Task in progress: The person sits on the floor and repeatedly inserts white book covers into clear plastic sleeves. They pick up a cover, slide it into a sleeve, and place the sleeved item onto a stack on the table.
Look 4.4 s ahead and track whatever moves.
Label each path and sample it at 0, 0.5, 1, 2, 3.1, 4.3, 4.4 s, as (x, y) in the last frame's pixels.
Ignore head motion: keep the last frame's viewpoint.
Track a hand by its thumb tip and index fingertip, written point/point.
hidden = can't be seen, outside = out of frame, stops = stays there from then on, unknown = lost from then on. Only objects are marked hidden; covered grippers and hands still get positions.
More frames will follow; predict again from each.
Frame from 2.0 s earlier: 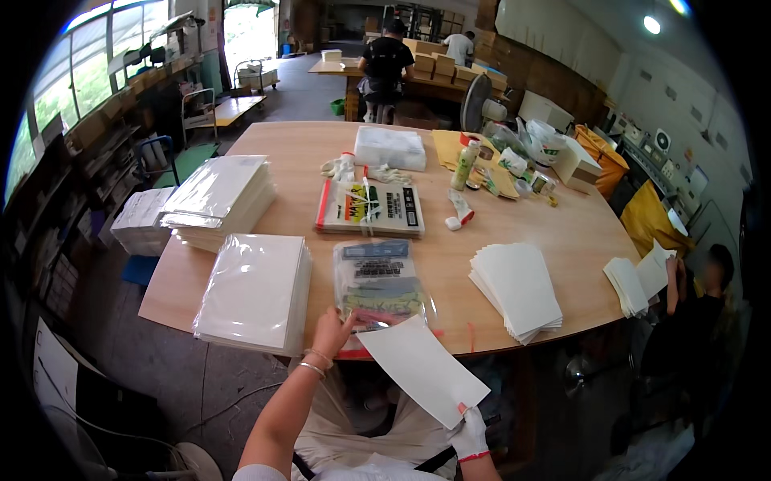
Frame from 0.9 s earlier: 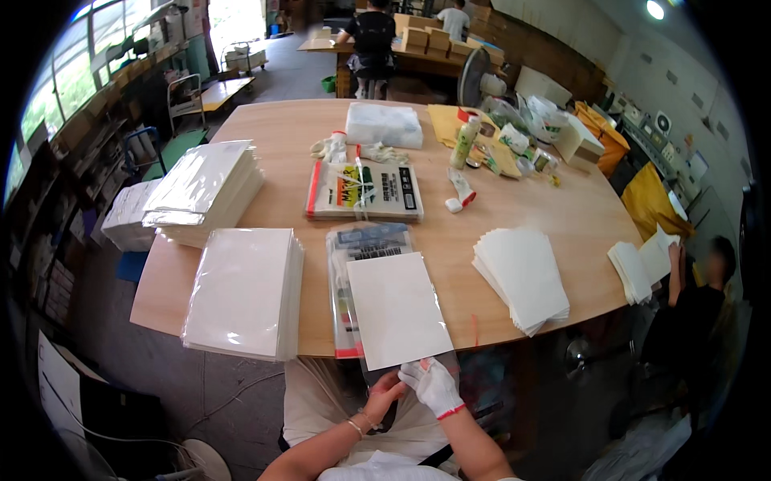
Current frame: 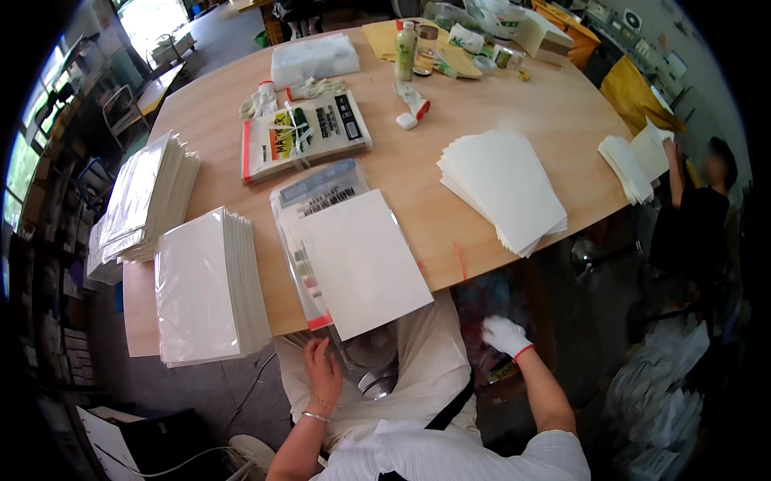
white book cover: (364, 262) (366, 263) (343, 272) (194, 284) stops
white book cover: (512, 188) (512, 188) (512, 188) (522, 185) (420, 290) (373, 250) (371, 246)
clear plastic sleeve: (364, 266) (366, 266) (343, 272) (194, 284) stops
clear plastic sleeve: hidden hidden hidden (343, 245) (340, 228) (374, 255) (372, 251)
left hand: (338, 349)/(334, 341) (337, 323)/(334, 330) (315, 329)/(309, 322) (263, 345)/(262, 339) (325, 261)/(325, 254) (400, 325)/(402, 315) (388, 325)/(389, 315)
right hand: (490, 321)/(490, 313) (428, 292)/(434, 293) (405, 304)/(400, 292) (522, 248)/(528, 233) (477, 315)/(467, 306) (416, 306)/(406, 306) (411, 299)/(401, 300)

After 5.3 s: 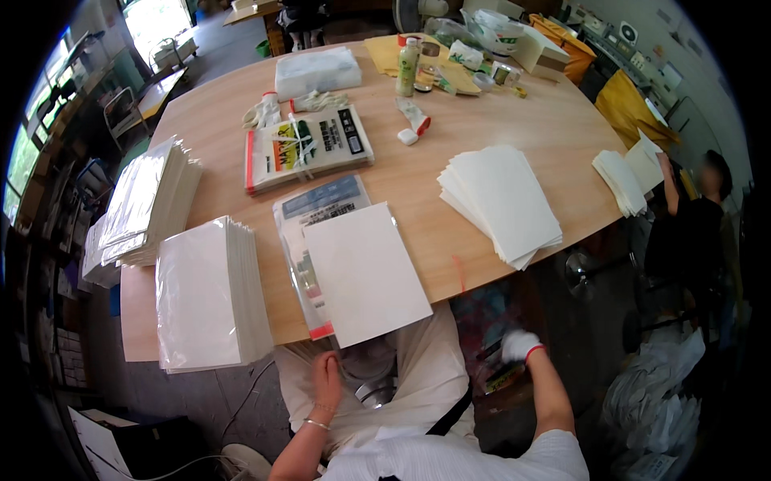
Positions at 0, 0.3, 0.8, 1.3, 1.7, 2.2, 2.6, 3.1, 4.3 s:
white book cover: (366, 273) (363, 272) (365, 277) (217, 277) (196, 291) stops
white book cover: (511, 202) (511, 202) (511, 202) (511, 202) (511, 202) (515, 200) (514, 197) (415, 331) (377, 264)
clear plastic sleeve: (366, 275) (363, 274) (365, 279) (217, 277) (196, 291) stops
clear plastic sleeve: hidden hidden hidden (337, 255) (337, 255) (337, 255) (342, 249) (337, 249) (377, 269)
left hand: (335, 361)/(337, 353) (345, 354)/(344, 345) (329, 337)/(332, 338) (189, 348)/(183, 331) (168, 344)/(152, 327) (302, 340)/(302, 327) (341, 286)/(339, 277) (327, 280)/(327, 273) (402, 336)/(404, 328)
right hand: (509, 334)/(511, 333) (439, 325)/(439, 317) (430, 306)/(437, 306) (295, 321)/(286, 309) (286, 324)/(285, 324) (522, 256)/(526, 247) (552, 224)/(547, 225) (481, 339)/(469, 325) (422, 311)/(413, 310)

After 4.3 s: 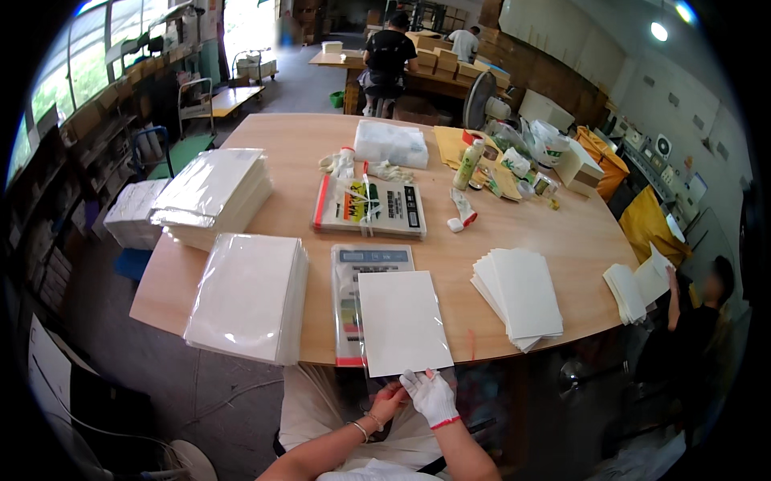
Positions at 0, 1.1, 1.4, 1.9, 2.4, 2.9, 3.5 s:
white book cover: (404, 322) (400, 324) (400, 330) (399, 336) (240, 293) stops
clear plastic sleeve: (404, 326) (400, 326) (400, 332) (399, 336) (240, 293) stops
left hand: (406, 391)/(408, 384) (351, 390)/(354, 382) (356, 381)/(348, 377) (356, 369)/(356, 364) (184, 320)/(183, 300) (232, 348)/(234, 344) (352, 336)/(353, 331)
right hand: (432, 370)/(425, 367) (459, 401)/(463, 390) (441, 373)/(444, 374) (430, 380)/(433, 369) (275, 340)/(276, 335) (510, 341)/(517, 333) (551, 314)/(546, 317)

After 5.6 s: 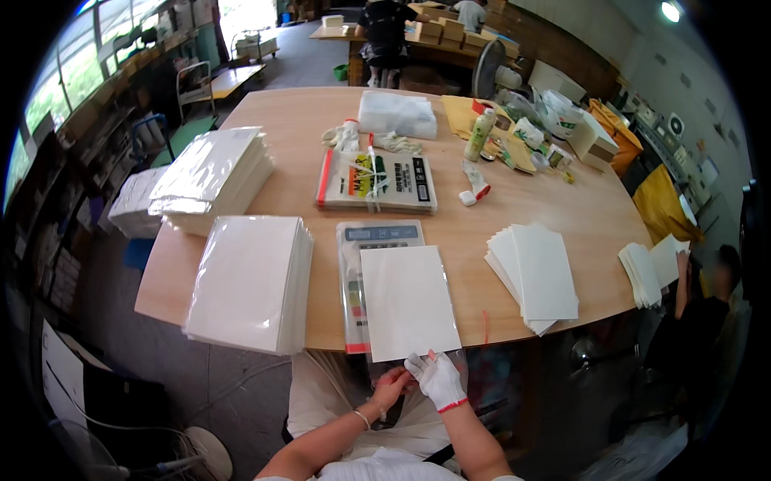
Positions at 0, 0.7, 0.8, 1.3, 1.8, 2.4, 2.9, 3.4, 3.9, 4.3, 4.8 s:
white book cover: (408, 302) (403, 306) (407, 306) (405, 307) (402, 305) (416, 268) (419, 260) (313, 218) (249, 274) stops
clear plastic sleeve: (408, 307) (402, 310) (406, 310) (403, 310) (401, 306) (415, 268) (419, 260) (313, 218) (249, 274) stops
thin red adhesive backing strip: hidden (471, 351) (550, 353) hidden hidden hidden hidden hidden hidden hidden hidden
left hand: (408, 373)/(410, 366) (356, 366)/(374, 371) (357, 369)/(371, 375) (364, 370)/(363, 364) (355, 343)/(351, 346) (392, 277)/(395, 270) (398, 261)/(403, 255) (239, 221)/(254, 200) (199, 304)/(206, 295) (196, 304)/(183, 284) (376, 330)/(376, 324)
right hand: (435, 351)/(428, 351) (525, 346)/(522, 351) (568, 362)/(567, 364) (452, 366)/(450, 359) (448, 345)/(457, 347) (468, 310)/(467, 318) (463, 317)/(464, 304) (446, 330)/(458, 313) (436, 325)/(447, 308) (514, 319)/(521, 315) (571, 302)/(561, 306)

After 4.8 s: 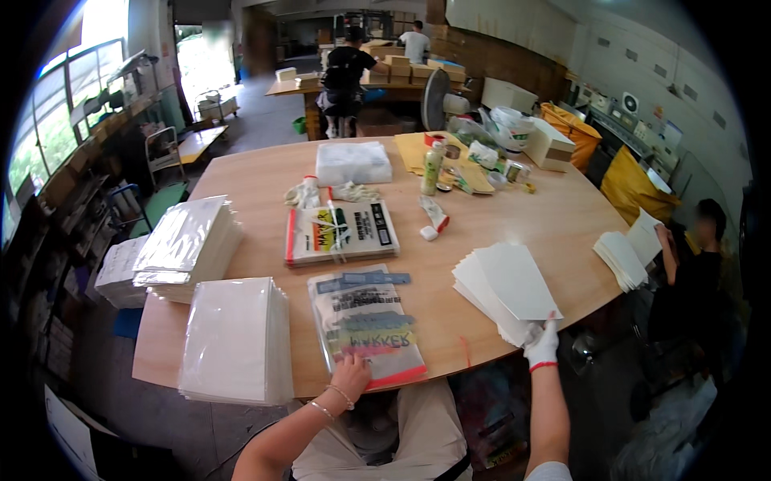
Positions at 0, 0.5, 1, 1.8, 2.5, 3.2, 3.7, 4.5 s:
white book cover: (518, 281) (471, 367) (433, 389) (404, 369) (394, 339) (389, 343) (389, 343) (391, 357)
clear plastic sleeve: (370, 329) (370, 330) (375, 326) (405, 368) (394, 341) (388, 346) (388, 345) (390, 357)
thin red adhesive backing strip: hidden hidden hidden hidden hidden (415, 405) (473, 402) (457, 403)
left hand: (362, 372)/(361, 366) (361, 351)/(363, 346) (356, 355)/(353, 352) (414, 416)/(415, 408) (362, 407)/(375, 408) (356, 410)/(370, 411) (357, 415)/(358, 402) (356, 399)/(355, 394)
right hand: (550, 308)/(541, 314) (521, 387)/(518, 370) (473, 422)/(472, 417) (430, 413)/(429, 411) (370, 418)/(372, 413) (390, 411)/(390, 408) (463, 400)/(464, 389) (437, 395)/(439, 386)

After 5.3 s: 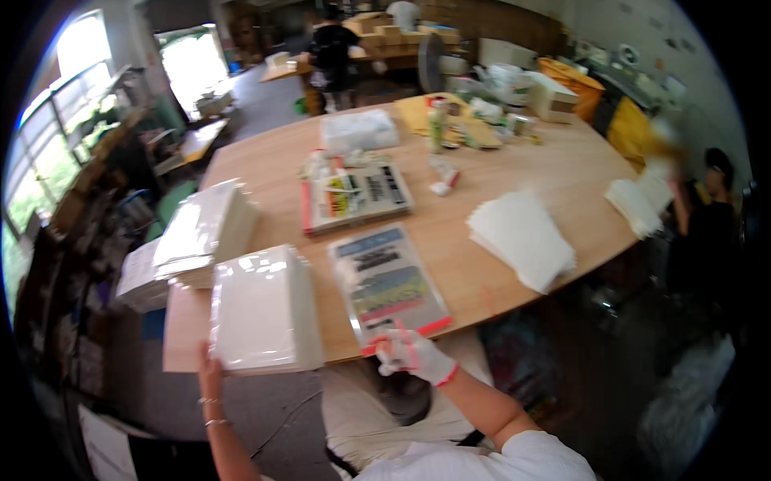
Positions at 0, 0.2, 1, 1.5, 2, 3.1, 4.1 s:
white book cover: (528, 238) (528, 238) (532, 240) (536, 239) (448, 354) (409, 338) (390, 337)
left hand: (215, 359)/(203, 341) (205, 355)/(192, 342) (387, 337)/(390, 321) (379, 318)/(379, 314) (367, 314)/(365, 307) (387, 338)/(387, 331) (384, 335)/(383, 328)
right hand: (389, 344)/(373, 345) (523, 354)/(528, 349) (545, 293)/(550, 286) (567, 247)/(563, 247) (502, 366)/(491, 357) (438, 376)/(438, 375) (427, 368)/(422, 370)

